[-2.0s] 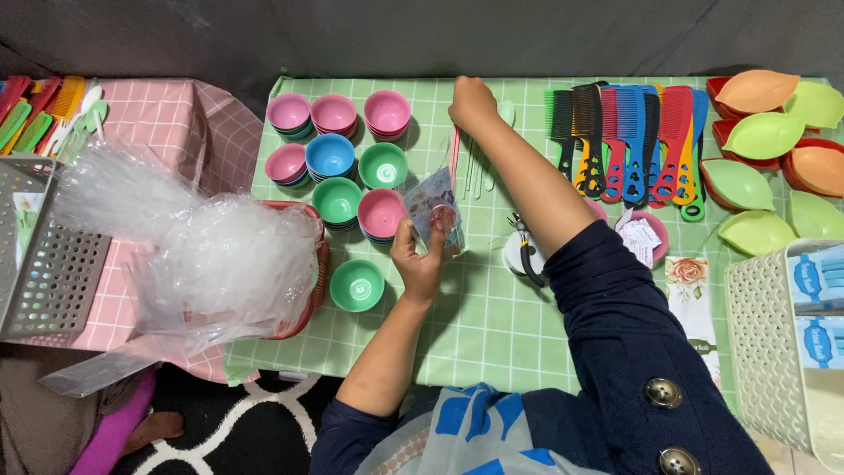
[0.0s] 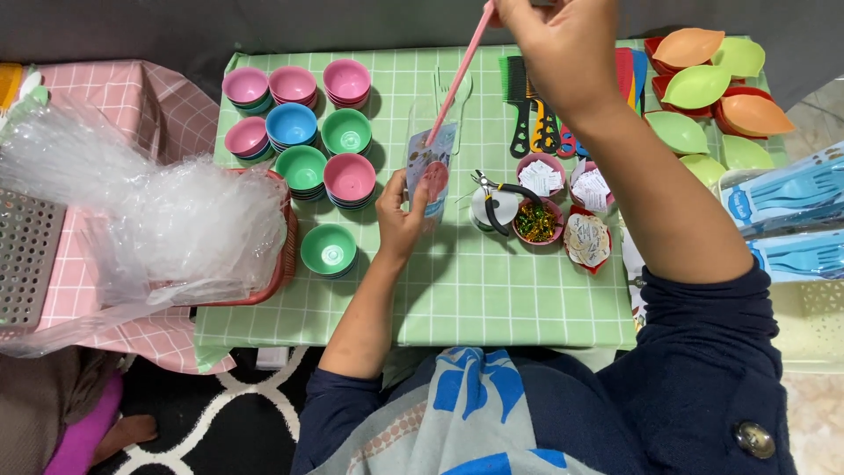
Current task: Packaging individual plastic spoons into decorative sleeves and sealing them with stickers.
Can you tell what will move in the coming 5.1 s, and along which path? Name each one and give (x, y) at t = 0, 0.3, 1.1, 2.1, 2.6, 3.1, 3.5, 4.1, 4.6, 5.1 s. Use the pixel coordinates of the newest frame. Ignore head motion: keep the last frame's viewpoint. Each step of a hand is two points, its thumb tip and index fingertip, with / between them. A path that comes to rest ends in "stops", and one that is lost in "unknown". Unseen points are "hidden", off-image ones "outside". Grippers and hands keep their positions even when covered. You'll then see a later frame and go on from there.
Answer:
pink plastic chopsticks: (459, 77) (440, 102) (437, 149) (448, 157) (470, 147) (483, 145) (488, 142) (480, 152) (469, 147) (464, 145)
blue packet with pink spoon and fork: (430, 174) (440, 179) (447, 186) (451, 194) (463, 188) (472, 181) (474, 180) (473, 180) (472, 171) (468, 163)
left hand: (423, 183)/(423, 181) (421, 183)/(429, 190) (423, 181)/(435, 185) (430, 181)/(444, 190) (447, 208)/(453, 187) (439, 215)/(446, 214) (440, 213)/(444, 212) (441, 212)/(448, 211) (441, 205)/(448, 197) (439, 200)/(447, 190)
right hand: outside/(487, 1) (448, 40)/(449, 39) (434, 81)/(438, 91) (447, 99)/(452, 97) (486, 91)/(489, 90) (505, 95)/(506, 96) (514, 89)/(517, 89) (504, 100)/(505, 101) (487, 95)/(490, 86) (480, 83)/(479, 81)

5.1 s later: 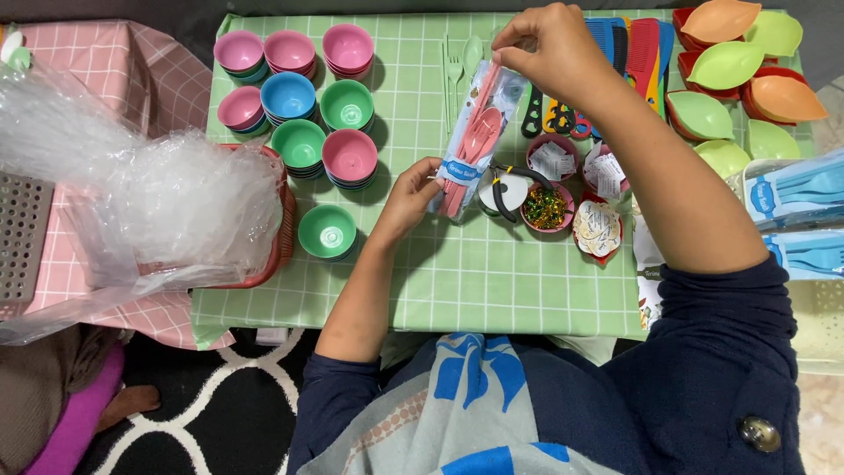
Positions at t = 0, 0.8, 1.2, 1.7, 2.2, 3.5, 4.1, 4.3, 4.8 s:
pink plastic chopsticks: (473, 121) (457, 130) (443, 145) hidden hidden hidden hidden hidden (508, 261)
blue packet with pink spoon and fork: (477, 141) (462, 144) (450, 155) (455, 208) (475, 225) (507, 260) (489, 293) (494, 282) (521, 262)
left hand: (445, 180)/(453, 169) (438, 185)/(437, 161) (416, 172)/(413, 141) (445, 189)/(442, 165) (459, 199)/(465, 190) (481, 244)/(493, 241) (477, 350)/(475, 349) (477, 337)/(479, 338) (488, 254)/(494, 246)
right hand: (494, 52)/(494, 50) (462, 83)/(463, 81) (443, 118)/(449, 121) (444, 172)/(445, 168) (509, 191)/(506, 183) (533, 245)/(532, 246) (511, 344)/(519, 350) (517, 335)/(514, 340) (547, 236)/(543, 234)

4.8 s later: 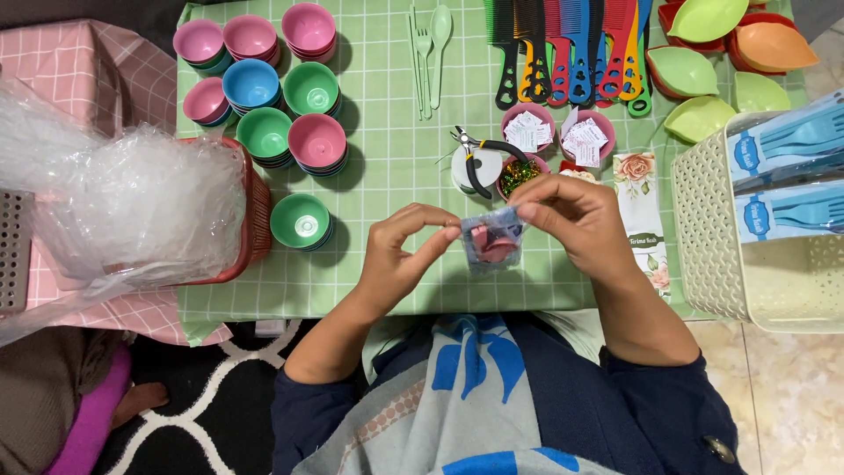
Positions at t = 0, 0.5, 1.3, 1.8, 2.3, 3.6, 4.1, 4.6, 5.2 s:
pink plastic chopsticks: (479, 240) (474, 237) (486, 249) (682, 208) hidden outside outside outside hidden
blue packet with pink spoon and fork: (492, 240) (484, 244) (492, 256) (685, 223) hidden (834, 208) (814, 211) stops
white floral card sleeve: (641, 222) (641, 222) (641, 222) (641, 222) (641, 222) (641, 222) (641, 222) (643, 216) (528, 221)
left hand: (458, 234)/(463, 226) (458, 196)/(467, 195) (481, 202)/(480, 204) (450, 185)/(467, 187) (442, 178)/(457, 180) (440, 175)/(455, 177) (433, 173)/(446, 174) (433, 178)/(448, 175) (508, 234)/(506, 214)
right hand: (518, 212)/(513, 210) (510, 200)/(511, 193) (528, 211)/(529, 221) (800, 253)/(786, 244) unknown

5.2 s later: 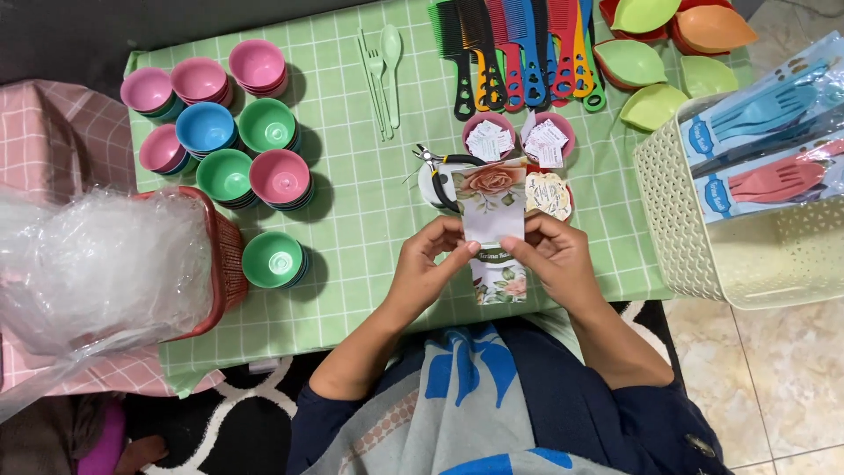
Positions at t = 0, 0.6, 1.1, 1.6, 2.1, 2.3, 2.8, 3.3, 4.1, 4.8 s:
white floral card sleeve: (494, 232) (470, 247) (449, 203) (453, 216) (431, 228) (436, 238) (441, 251) (435, 246) (439, 233) (439, 228)
left hand: (477, 247)/(473, 228) (459, 261)/(451, 265) (442, 252)/(440, 250) (446, 256)/(442, 257) (416, 236)/(417, 234) (420, 241)/(421, 243) (422, 247)/(422, 251) (417, 248)/(419, 250) (90, 423)/(27, 460) (48, 389)/(22, 402)
right hand: (506, 243)/(518, 242) (483, 263)/(486, 264) (465, 252)/(470, 245) (470, 254)/(477, 259) (457, 262)/(473, 270) (464, 238)/(466, 226) (466, 241)/(473, 245) (461, 235)/(470, 239) stops

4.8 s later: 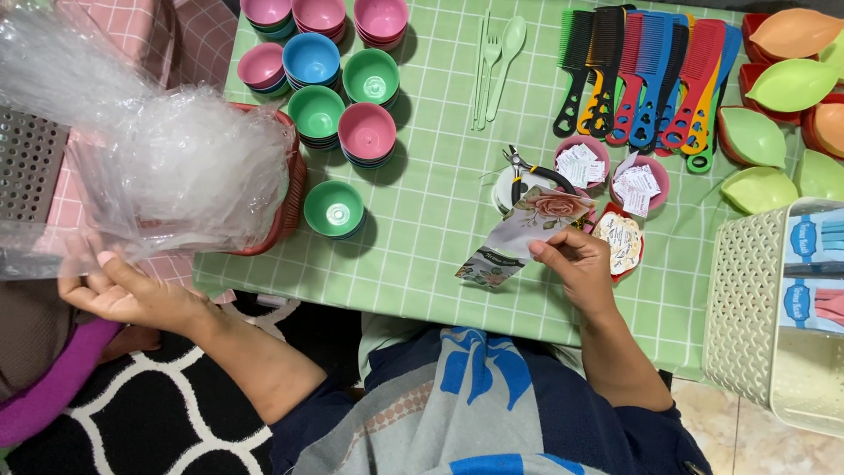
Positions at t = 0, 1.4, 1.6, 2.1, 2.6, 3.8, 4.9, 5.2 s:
white floral card sleeve: (520, 236) (521, 232) (522, 231) (523, 233) (553, 234) (572, 217) (775, 101) (723, 92)
clear plastic bag: (86, 261) (192, 264) (199, 267) (160, 313) (361, 157) (464, 216) (516, 223) (502, 224)
left hand: (107, 256)/(83, 261) (189, 275)/(186, 243) (208, 264)/(200, 249) (159, 317)/(143, 310) (375, 188)/(361, 172) (449, 188)/(447, 179) (495, 199)/(503, 202) (487, 194)/(488, 193)
right hand: (532, 245)/(537, 253) (535, 241)/(544, 249) (536, 239)/(546, 245) (535, 239)/(545, 246) (562, 238)/(566, 236) (583, 225)/(590, 213) (805, 131)/outside (735, 120)/(766, 95)

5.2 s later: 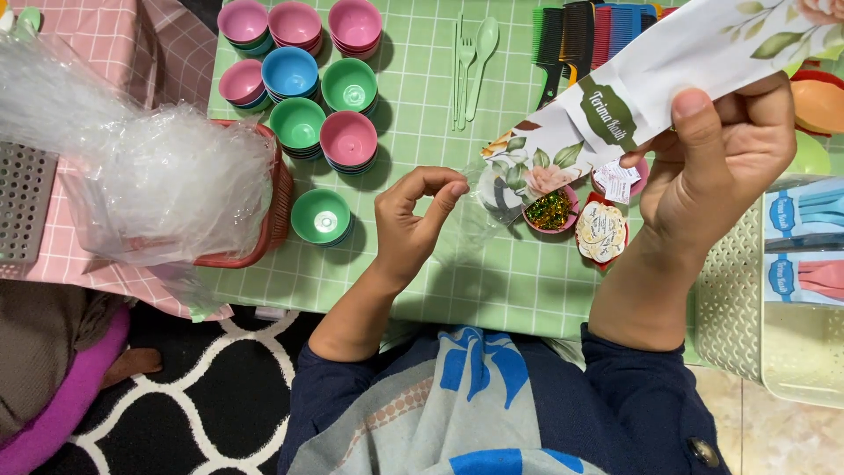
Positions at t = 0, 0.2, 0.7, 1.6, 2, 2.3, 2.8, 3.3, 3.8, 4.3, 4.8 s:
white floral card sleeve: (673, 69) (642, 78) (620, 73) (600, 66) (590, 60) (618, 51) (645, 163) (617, 182) (603, 186) (555, 131) (530, 120)
clear plastic bag: (477, 214) (461, 221) (447, 225) (455, 228) (459, 213) (449, 211) (446, 211) (439, 213) (438, 217) (448, 222) (436, 238)
left hand: (460, 186)/(462, 185) (453, 182)/(454, 182) (443, 185)/(441, 188) (450, 182)/(449, 171) (473, 162)/(467, 148) (467, 153)/(466, 158) (446, 157)/(453, 171) (448, 159)/(454, 167) (457, 162)/(459, 167) (483, 174)/(476, 150) (458, 196)/(461, 144)
right hand: (685, 94)/(714, 69) (656, 96)/(679, 89) (626, 87)/(652, 91) (619, 70)/(643, 76) (602, 66)/(620, 67) (630, 62)/(650, 64) (639, 182)/(683, 157) (614, 194)/(656, 174) (593, 198)/(629, 173) (560, 145)/(570, 137) (535, 134)/(543, 129)

